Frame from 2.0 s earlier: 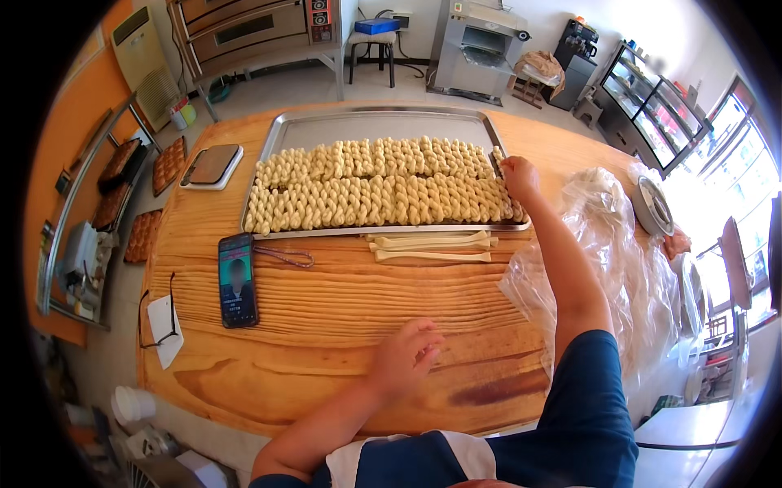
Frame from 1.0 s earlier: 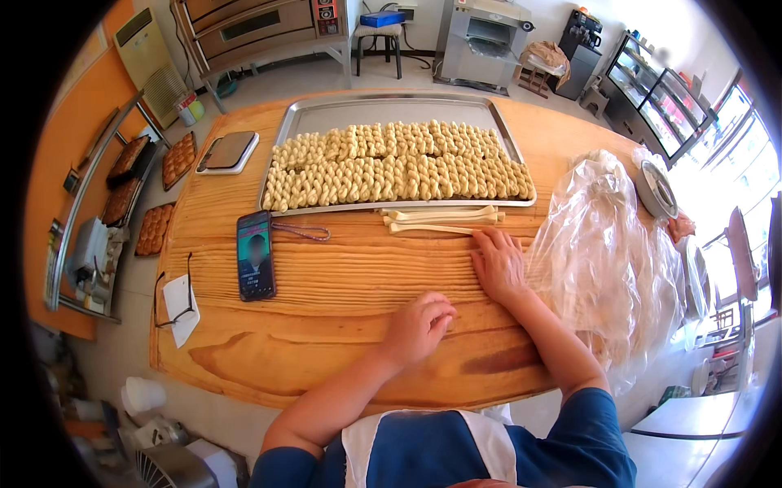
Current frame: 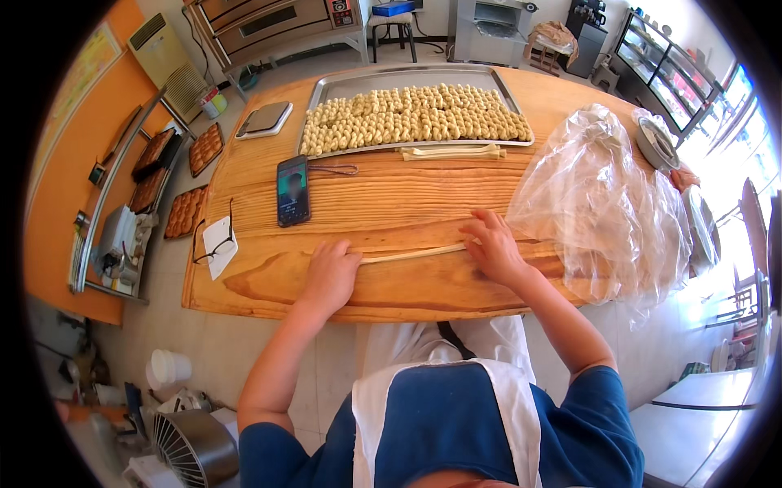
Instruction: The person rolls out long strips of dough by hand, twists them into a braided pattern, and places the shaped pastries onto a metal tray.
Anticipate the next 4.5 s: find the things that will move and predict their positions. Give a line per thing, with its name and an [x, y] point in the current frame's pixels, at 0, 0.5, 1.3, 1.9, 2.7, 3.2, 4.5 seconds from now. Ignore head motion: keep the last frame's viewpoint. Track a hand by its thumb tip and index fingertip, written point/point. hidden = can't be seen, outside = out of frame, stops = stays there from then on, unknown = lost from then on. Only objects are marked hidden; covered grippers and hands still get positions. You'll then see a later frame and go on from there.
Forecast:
pale dough strip: [412, 254] [413, 297] [422, 252] [379, 265] [399, 250] [397, 251] [391, 251]
left hand: [360, 263]/[358, 256] [400, 329]/[376, 284] [348, 275]/[311, 242] [302, 296]/[281, 268] [308, 272]/[282, 247] [303, 275]/[272, 250] unknown
right hand: [469, 243]/[464, 231] [427, 332]/[427, 280] [471, 207]/[497, 176] [449, 245]/[472, 202] [475, 210]/[501, 180] [479, 207]/[502, 175] [492, 213]/[503, 180]

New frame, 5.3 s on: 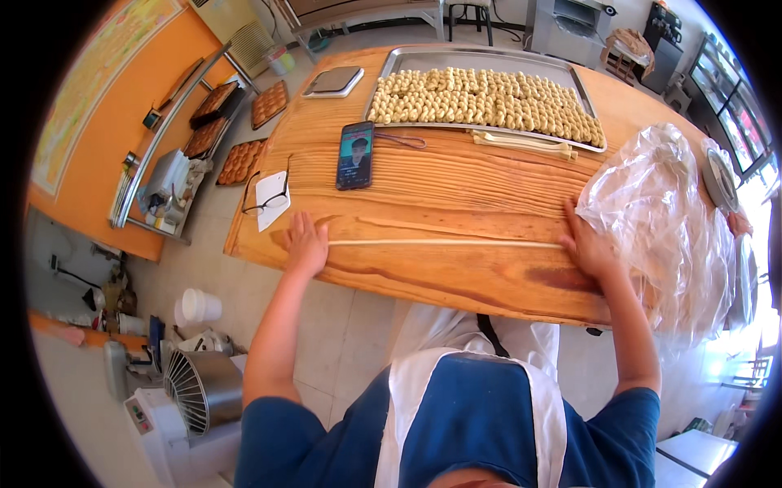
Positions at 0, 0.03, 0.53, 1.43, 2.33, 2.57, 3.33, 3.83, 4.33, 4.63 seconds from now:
pale dough strip: [445, 242] [440, 249] [444, 263] [450, 237] [501, 240] [503, 241] [469, 211] [450, 229] [475, 275] [474, 223]
right hand: [562, 240]/[570, 203] [560, 252]/[566, 214] [549, 276]/[559, 233] [366, 229]/[366, 216] [553, 243]/[556, 236] [554, 236]/[555, 229] [530, 176]/[529, 174] [444, 153]/[445, 135] [536, 312]/[534, 289] [540, 226]/[536, 215]

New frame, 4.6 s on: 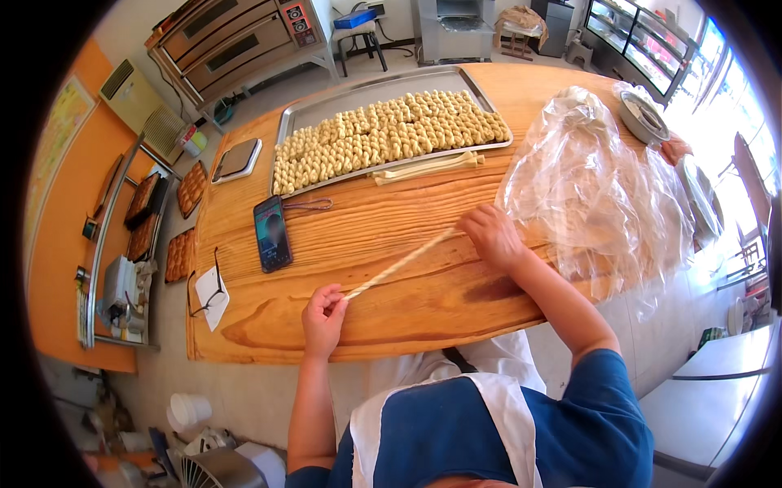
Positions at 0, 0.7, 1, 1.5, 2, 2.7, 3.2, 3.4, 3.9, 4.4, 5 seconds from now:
pale dough strip: [402, 262] [406, 278] [412, 280] [406, 277] [445, 290] [468, 276] [462, 289] [463, 292] [468, 299] [466, 291] [466, 311]
left hand: [345, 302]/[339, 289] [344, 302]/[336, 286] [344, 304]/[338, 288] [342, 303]/[335, 287] [380, 303]/[380, 291] [367, 287]/[371, 282] [429, 268]/[437, 265] [450, 279]/[458, 271] [462, 289]/[463, 276] [458, 295]/[461, 268] [456, 302]/[447, 264]
right hand: [468, 242]/[460, 232] [470, 274]/[465, 243] [484, 266]/[481, 258] [457, 244]/[466, 225] [505, 268]/[505, 260] [553, 263]/[554, 258] [493, 280]/[492, 273] [477, 294]/[476, 284] [476, 292]/[480, 283] [469, 294]/[471, 281] [470, 307]/[463, 293]

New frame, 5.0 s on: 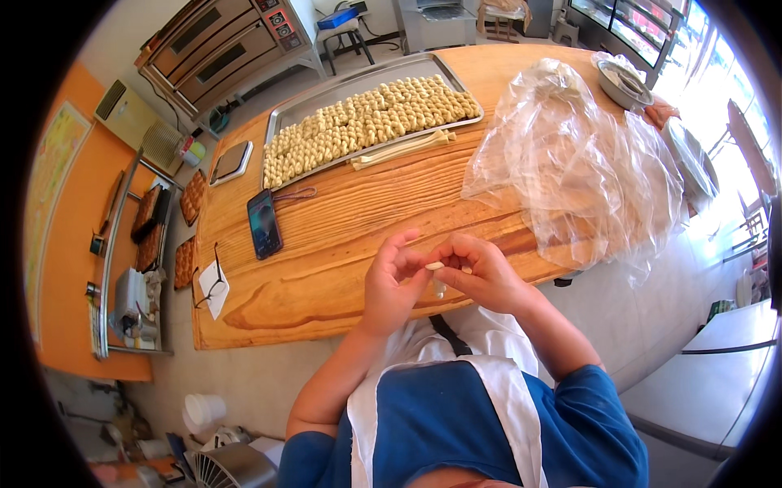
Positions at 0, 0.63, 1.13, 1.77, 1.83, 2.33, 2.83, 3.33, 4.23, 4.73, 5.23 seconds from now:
black smartphone with strap: [264, 224] [264, 224] [264, 224] [264, 224] [256, 230] [253, 230] [234, 243] stops
pale dough strip: [437, 276] [446, 253] hidden hidden hidden hidden hidden hidden hidden hidden hidden
pale dough strip: hidden hidden [400, 153] [400, 153] [400, 153] [400, 153] [400, 153] [404, 151] [398, 255] [396, 283] [399, 286]
left hand: [428, 268]/[416, 233] [412, 268]/[425, 257] [427, 216]/[427, 208] [299, 205]/[282, 183] [289, 211]/[263, 195] [269, 232]/[241, 222] [270, 240]/[243, 225] [316, 243]/[302, 228] [363, 252]/[359, 244] [382, 300]/[353, 264] [365, 321]/[326, 283]
right hand: [439, 271]/[431, 258] [471, 243]/[472, 233] [481, 129]/[482, 127] [476, 164]/[467, 155] [479, 191]/[469, 183] [480, 229]/[470, 220] [435, 214]/[423, 199] [378, 165]/[376, 156] [436, 229]/[427, 225] [416, 299]/[416, 246] [436, 287]/[449, 230]

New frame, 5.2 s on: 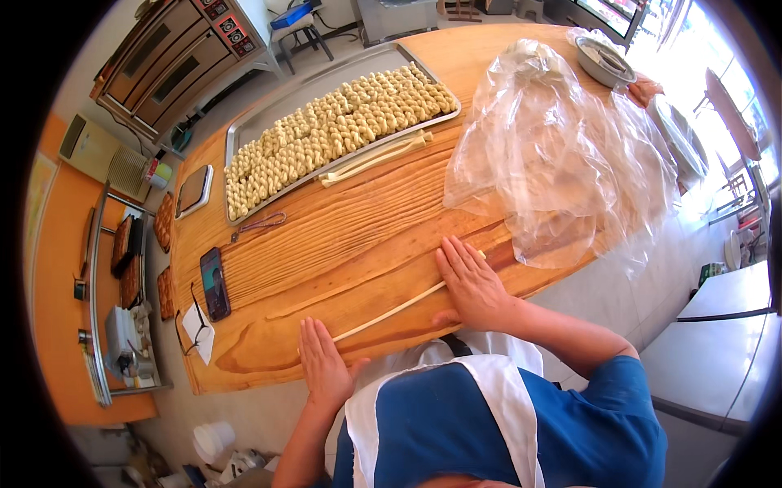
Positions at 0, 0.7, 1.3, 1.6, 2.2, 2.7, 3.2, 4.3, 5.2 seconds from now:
pale dough strip: [391, 312] [389, 297] [391, 275] [397, 302] [382, 289] [375, 272] [374, 289] [392, 258] [424, 250]
left hand: [359, 344]/[313, 311] [317, 333]/[283, 305] [298, 322]/[265, 294] [306, 356]/[268, 329] [294, 331]/[257, 311] [291, 330]/[254, 311] [299, 348]/[261, 328] [397, 305]/[379, 270] [389, 296]/[378, 266]
right hand: [429, 303]/[436, 241] [444, 269]/[454, 208] [456, 249]/[475, 203] [476, 280]/[487, 215] [465, 254]/[476, 196] [468, 245]/[485, 189] [476, 268]/[492, 209] [428, 225]/[426, 204] [477, 244]/[480, 238]

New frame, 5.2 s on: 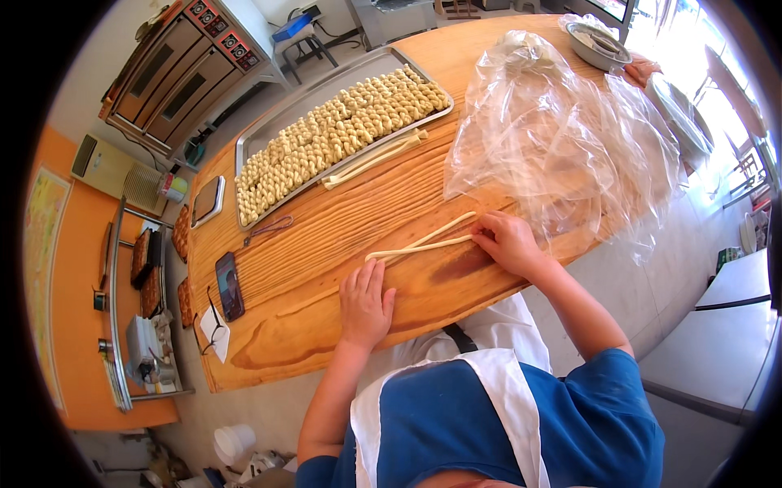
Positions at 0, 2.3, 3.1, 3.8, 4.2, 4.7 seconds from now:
pale dough strip: [422, 244] [398, 280] [374, 250] [374, 253] [384, 258] [407, 260]
left hand: [393, 291]/[381, 263] [346, 295]/[336, 279] [330, 288]/[314, 273] [332, 287]/[317, 271] [331, 286]/[316, 270] [356, 287]/[352, 277]
right hand: [477, 237]/[479, 230] [472, 267]/[464, 262] [418, 223]/[411, 192] [430, 215]/[437, 208] [440, 234]/[436, 203] [446, 215]/[448, 209]

